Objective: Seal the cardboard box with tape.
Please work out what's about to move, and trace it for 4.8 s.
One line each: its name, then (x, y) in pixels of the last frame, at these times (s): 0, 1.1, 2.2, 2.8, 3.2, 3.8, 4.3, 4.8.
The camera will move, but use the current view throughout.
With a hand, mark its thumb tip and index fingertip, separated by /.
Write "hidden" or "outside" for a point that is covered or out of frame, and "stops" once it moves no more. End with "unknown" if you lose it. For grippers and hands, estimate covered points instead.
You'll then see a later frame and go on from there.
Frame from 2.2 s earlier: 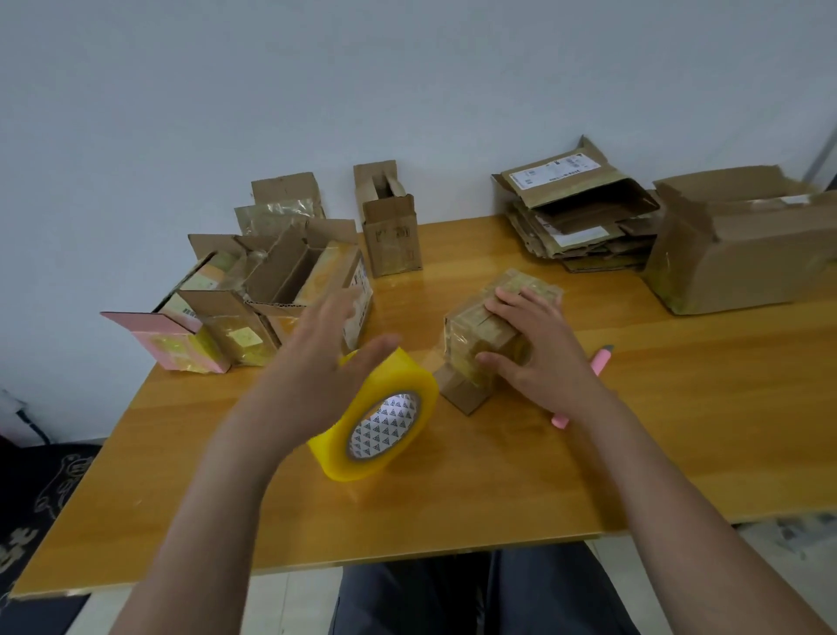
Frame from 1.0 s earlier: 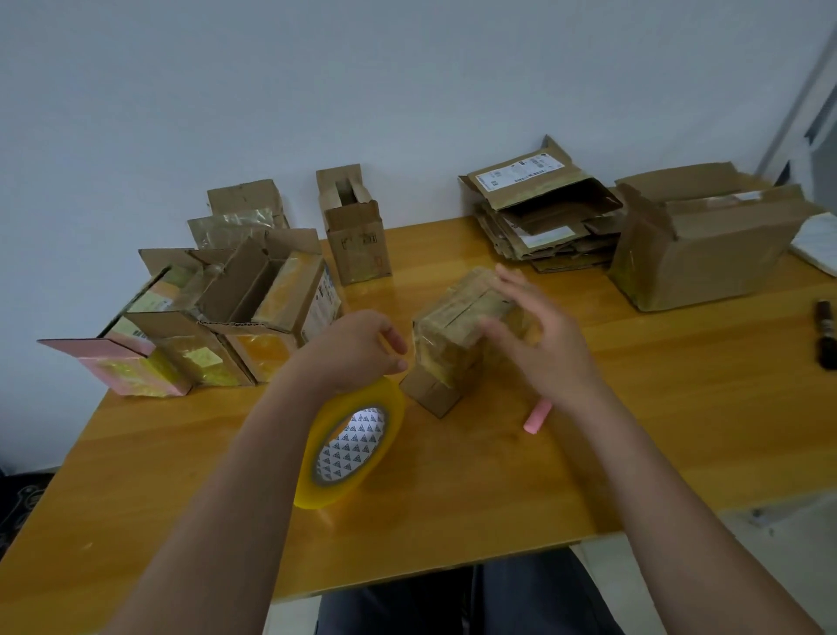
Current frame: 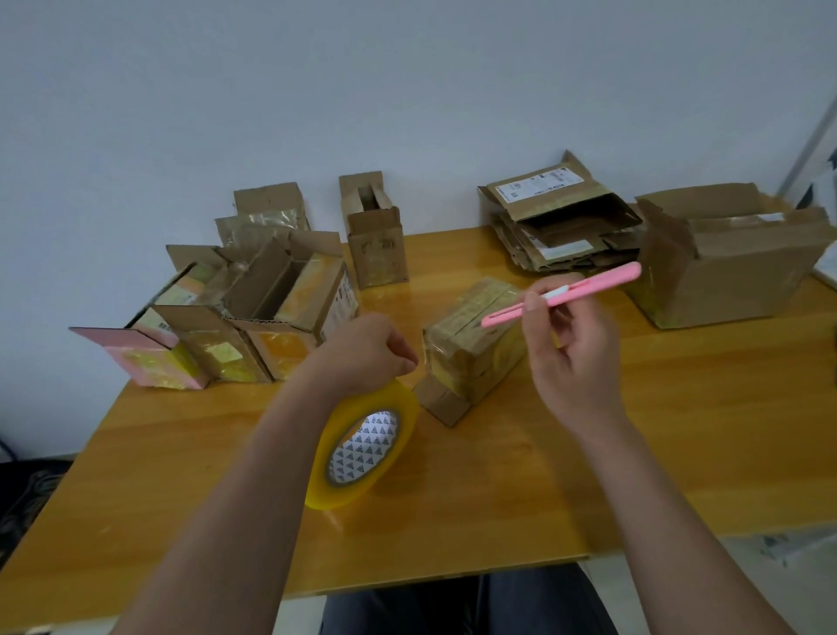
yellow packing tape roll: (361, 445) (350, 444) (348, 456) (338, 459) (322, 456) (224, 451) (233, 441) (233, 441)
pink utility knife: (562, 295) (485, 335) (527, 427) (528, 417) stops
left hand: (412, 357)/(419, 360) (405, 360)/(409, 376) (406, 369)/(419, 368) (388, 350)/(389, 347) (337, 497)/(287, 392) (244, 432)/(238, 378) (317, 374)/(313, 335) (455, 358)/(465, 307)
right hand: (523, 294)/(512, 302) (457, 342)/(447, 337) (522, 396)/(508, 378) (413, 376)/(401, 385) (399, 373)/(387, 380) (307, 426)/(335, 422) (405, 364)/(404, 359) (494, 352)/(481, 317)

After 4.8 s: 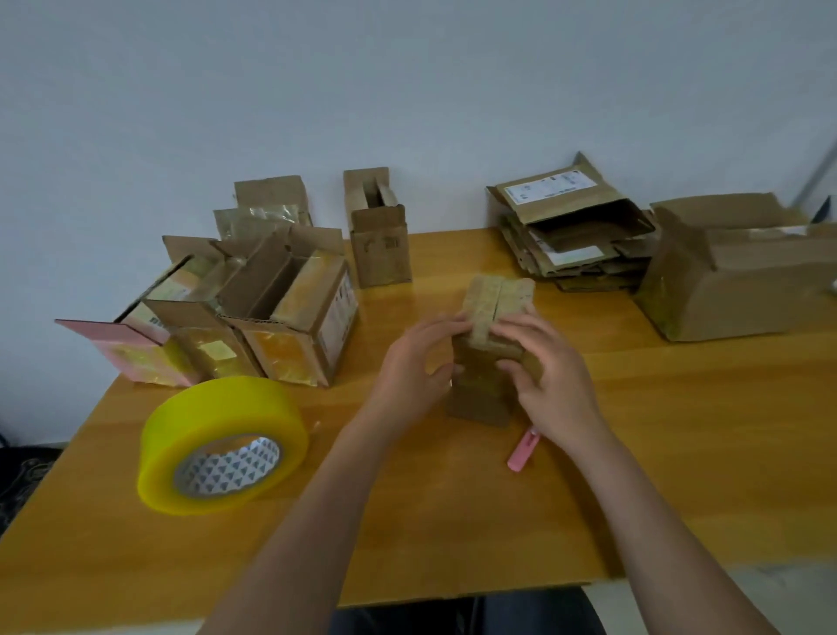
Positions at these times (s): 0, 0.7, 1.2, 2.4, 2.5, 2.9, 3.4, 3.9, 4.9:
small narrow cardboard box: (490, 343) (494, 338) (493, 338) (472, 319) (475, 324) (472, 334) (468, 333) (469, 337) (490, 319)
left hand: (458, 366)/(471, 313) (469, 355)/(480, 330) (473, 353)/(478, 327) (445, 318)/(427, 299) (455, 335)/(417, 303) (427, 341)/(417, 314) (430, 316)/(432, 324) (417, 326)/(432, 339) (450, 351)/(452, 341)
right hand: (500, 361)/(487, 324) (514, 346)/(490, 335) (491, 358)/(490, 335) (469, 322)/(517, 292) (460, 340)/(517, 304) (498, 336)/(513, 322) (485, 314)/(516, 329) (513, 319)/(512, 341) (510, 330)/(538, 295)

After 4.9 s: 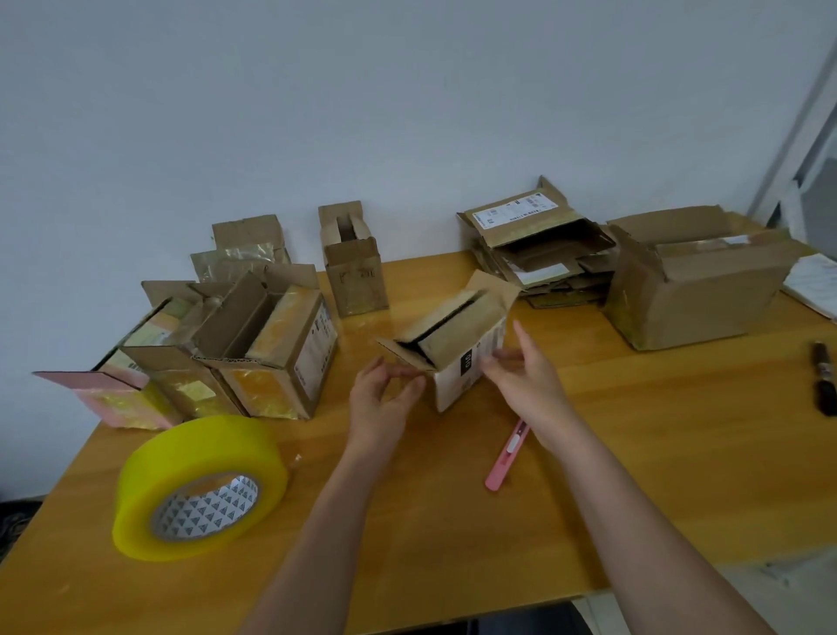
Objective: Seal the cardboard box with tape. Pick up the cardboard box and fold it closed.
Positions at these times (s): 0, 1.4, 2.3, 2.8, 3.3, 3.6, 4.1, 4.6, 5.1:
small narrow cardboard box: (454, 343) (410, 253) stops
medium cardboard box with barcode: (534, 233) (534, 233) (506, 244) (439, 347) (410, 369) (421, 359) (418, 370) (420, 370) (422, 379)
left hand: (424, 376)/(424, 366) (419, 311)/(416, 283) (467, 280)/(432, 230) (372, 339)/(337, 256) (360, 358)/(326, 310) (390, 354)/(332, 291) (382, 350)/(380, 330) (372, 359)/(328, 311) (371, 361)/(360, 326)
right hand: (479, 351)/(506, 315) (465, 285)/(446, 251) (529, 263)/(509, 214) (479, 288)/(421, 265) (424, 292)/(402, 260) (456, 344)/(485, 248) (460, 338)/(438, 307) (467, 330)/(483, 284) (467, 335)/(454, 318)

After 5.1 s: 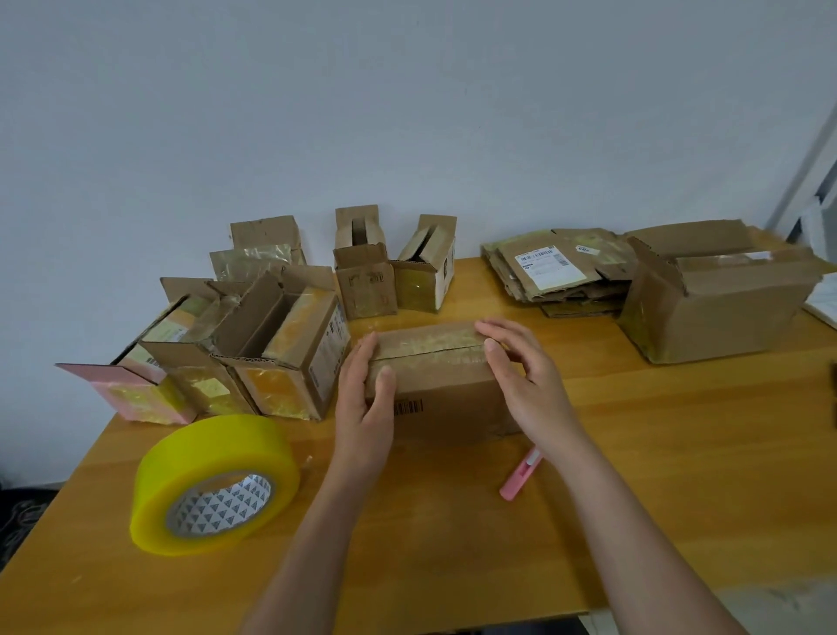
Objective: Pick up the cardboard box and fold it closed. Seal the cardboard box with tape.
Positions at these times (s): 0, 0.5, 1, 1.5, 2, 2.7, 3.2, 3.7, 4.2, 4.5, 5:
yellow packing tape roll: (214, 486) (214, 486) (214, 486) (214, 486) (214, 486) (214, 486) (228, 478) (242, 439) (151, 293) (268, 225) (405, 206)
medium cardboard box with barcode: (437, 385) (435, 397) (434, 392) (439, 390) (440, 389) (432, 415) (445, 419) stops
left hand: (387, 365)/(376, 329) (384, 361)/(372, 341) (368, 362)/(357, 339) (369, 363)/(358, 341) (371, 361)/(361, 339) (347, 370)/(325, 336) (213, 498)/(108, 466) (192, 498)/(177, 453) (80, 351)/(80, 299) (225, 274)/(229, 231) (381, 235)/(382, 208)
right hand: (484, 342)/(470, 325) (475, 345)/(476, 338) (495, 344)/(481, 329) (511, 346)/(490, 328) (501, 340)/(498, 327) (494, 328)/(494, 315) (262, 466)/(259, 406) (264, 458)/(285, 431) (287, 320)/(295, 289) (369, 285)/(344, 319) (481, 264)/(461, 278)

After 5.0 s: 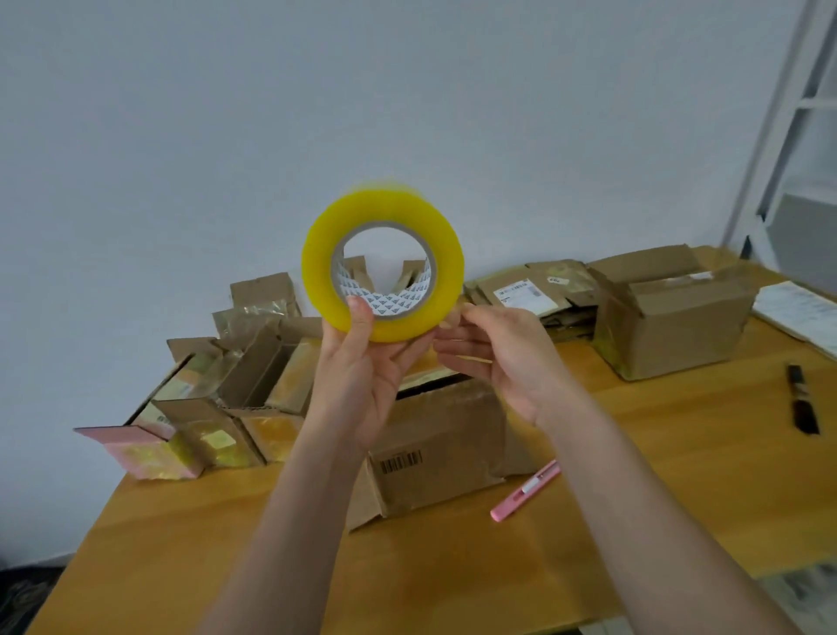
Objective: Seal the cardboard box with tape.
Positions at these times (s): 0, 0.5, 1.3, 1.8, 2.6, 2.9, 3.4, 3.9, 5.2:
yellow packing tape roll: (383, 264) (399, 273) (401, 351) (410, 355) (425, 354) (425, 354) (427, 351) (409, 353) (399, 363)
medium cardboard box with barcode: (435, 443) (435, 443) (435, 443) (435, 443) (435, 443) (442, 455) (444, 464) (443, 459) (435, 460)
left hand: (363, 293)/(364, 268) (379, 298)/(380, 276) (371, 372)/(360, 333) (380, 379)/(365, 339) (397, 379)/(394, 354) (409, 391)/(397, 364) (414, 394)/(395, 365) (385, 401)/(371, 369) (381, 414)/(375, 383)
right hand: (451, 308)/(435, 322) (465, 323)/(456, 330) (497, 365)/(504, 380) (498, 388)/(502, 400) (479, 375)/(483, 402) (486, 384)/(501, 391) (486, 408)/(485, 376) (473, 414)/(474, 372) (444, 418)/(439, 381)

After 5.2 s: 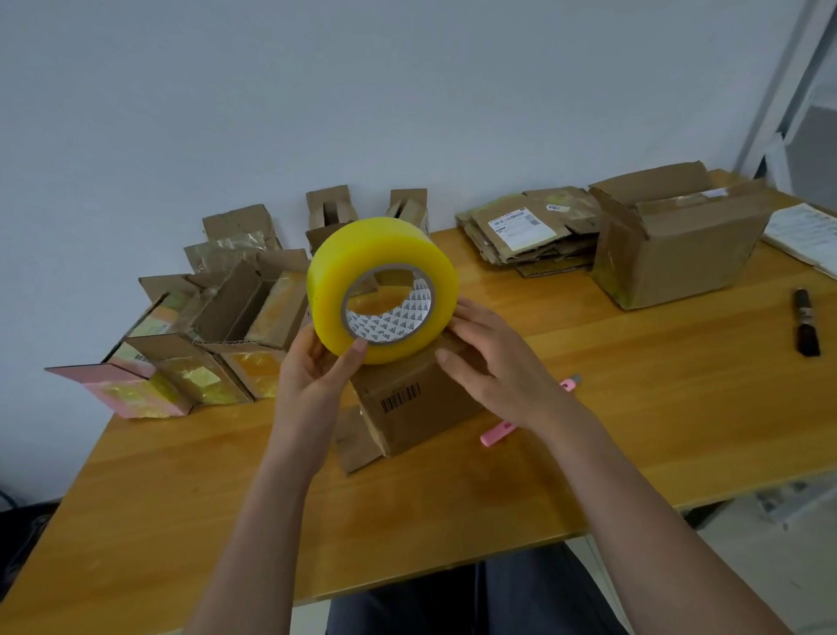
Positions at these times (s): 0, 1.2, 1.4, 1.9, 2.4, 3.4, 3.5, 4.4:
yellow packing tape roll: (383, 291) (380, 273) (381, 270) (330, 295) (325, 306) (322, 376) (325, 377) (366, 391)
medium cardboard box with barcode: (421, 388) (429, 351) (429, 348) (433, 345) (428, 344) (423, 342) (426, 340) (456, 329)
left hand: (364, 343)/(358, 313) (371, 309)/(368, 297) (367, 314)/(365, 298) (304, 331)/(306, 310) (313, 340)/(302, 313) (312, 394)/(281, 357) (315, 392)/(280, 347) (386, 345)/(373, 309)
right hand: (431, 347)/(427, 310) (429, 359)/(437, 273) (428, 359)/(434, 278) (427, 358)/(436, 278) (388, 371)/(410, 289) (380, 361)/(415, 296) (384, 359)/(418, 295) (434, 349)/(428, 297)

